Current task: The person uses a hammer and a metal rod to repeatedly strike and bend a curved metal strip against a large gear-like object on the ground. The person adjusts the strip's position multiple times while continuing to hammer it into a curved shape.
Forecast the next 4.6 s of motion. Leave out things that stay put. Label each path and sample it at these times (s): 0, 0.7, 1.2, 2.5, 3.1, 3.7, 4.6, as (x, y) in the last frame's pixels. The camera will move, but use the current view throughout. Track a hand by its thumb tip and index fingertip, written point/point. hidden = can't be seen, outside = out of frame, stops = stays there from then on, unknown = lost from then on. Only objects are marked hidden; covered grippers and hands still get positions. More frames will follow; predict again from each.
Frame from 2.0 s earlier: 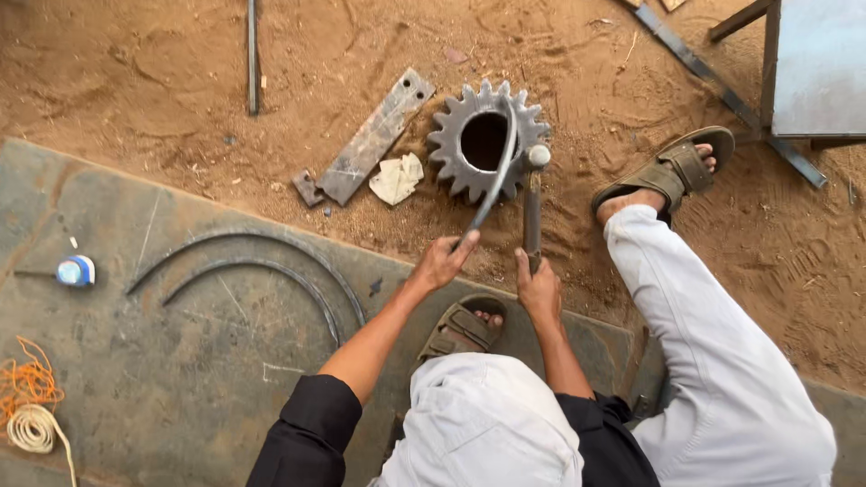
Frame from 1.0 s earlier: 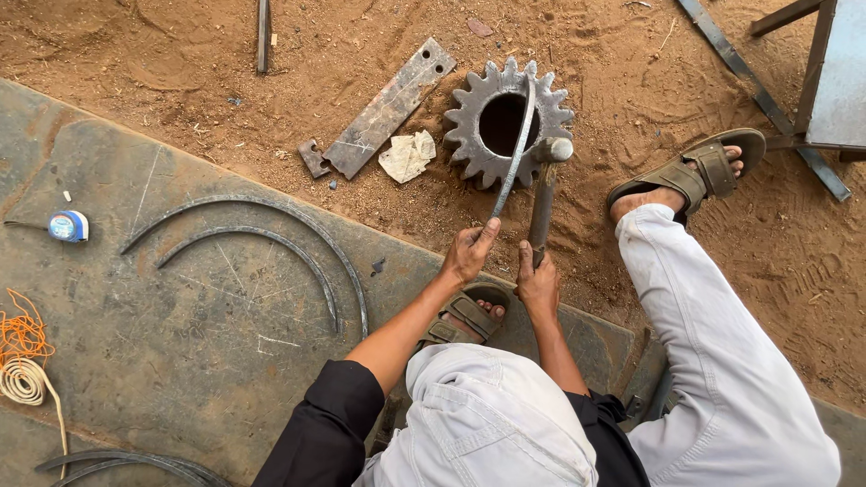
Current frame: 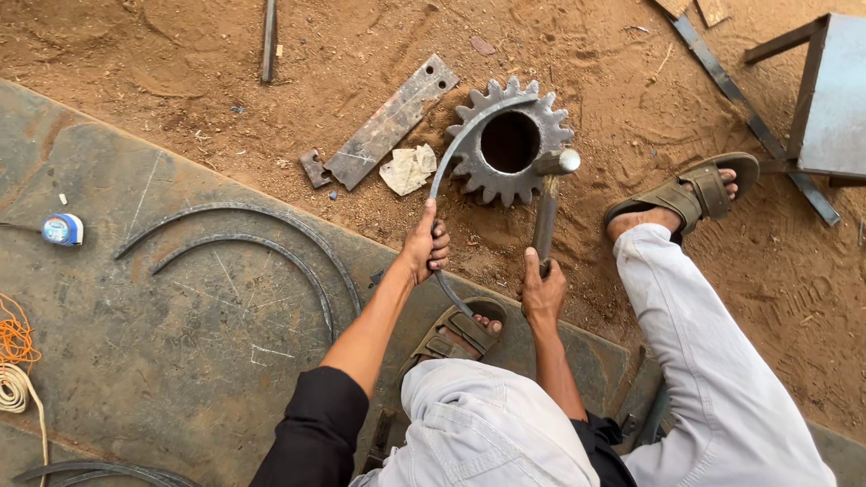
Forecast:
hammer: (548, 210) (542, 161) (560, 235) (550, 233) (545, 228) (549, 228) (552, 225)
curved metal strip: (438, 176) (443, 180) (448, 229) (528, 148) (540, 178) (517, 179) (535, 175)
left hand: (429, 202)/(432, 237) (430, 203)/(432, 232) (412, 273)/(412, 264) (523, 202)/(515, 228) (523, 236)/(514, 262) (498, 246)/(490, 277) (500, 237)/(501, 265)
right hand: (529, 251)/(531, 270) (519, 214)/(525, 227) (540, 277)/(543, 294) (534, 273)/(535, 290) (528, 270)/(529, 289) stops

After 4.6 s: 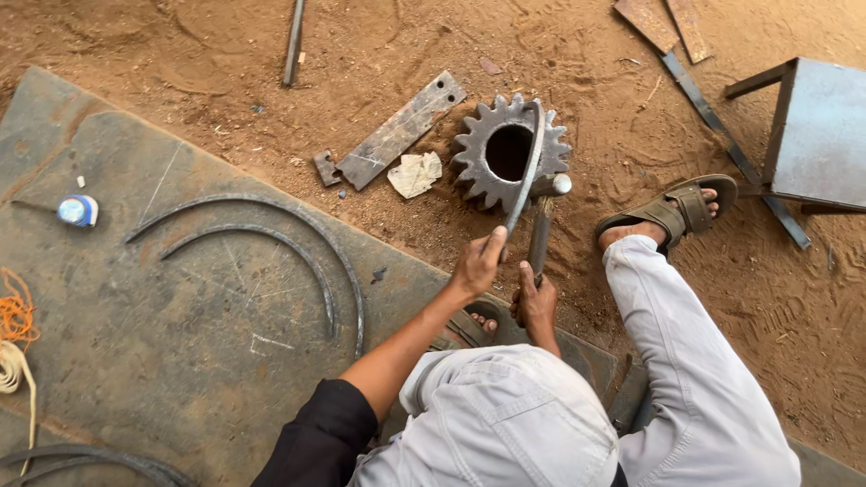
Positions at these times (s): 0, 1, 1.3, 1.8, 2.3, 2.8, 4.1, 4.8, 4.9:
hammer: (543, 226) (585, 159) (569, 176) (607, 176) (572, 162) (553, 206) (548, 211) (541, 204) (549, 203)
curved metal strip: (529, 176) (527, 156) (524, 177) (525, 189) (520, 201) (527, 169) (488, 143) (506, 137) (502, 144)
left hand: (496, 230)/(496, 259) (484, 218)/(463, 232) (480, 233)/(459, 247) (476, 244)/(452, 263) (470, 250)/(447, 266) (504, 234)/(484, 261) (467, 180)/(492, 201) (430, 170)/(450, 201) (415, 164)/(441, 179)
right hand: (525, 263)/(524, 283) (555, 222)/(553, 233) (539, 221)/(544, 230) (557, 215)/(558, 224) (548, 204)/(550, 217) (538, 247)/(538, 274) (535, 248)/(540, 271) (531, 241)/(536, 263) (534, 241)/(538, 265)

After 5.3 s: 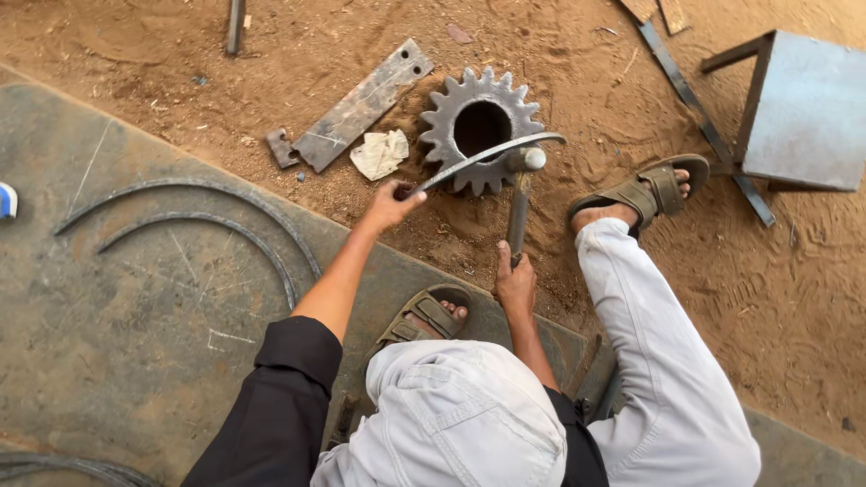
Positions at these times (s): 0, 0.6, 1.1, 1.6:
hammer: (520, 203) (510, 208) (512, 204) (546, 156)
curved metal strip: (490, 152) (503, 136) (519, 129) (521, 130)
left hand: (423, 196)/(402, 188) (409, 167)/(401, 172) (419, 152)/(409, 163) (434, 149)/(410, 158)
right hand: (501, 245)/(503, 267) (494, 246)/(496, 268) (493, 247)/(496, 265) (517, 234)/(514, 240)

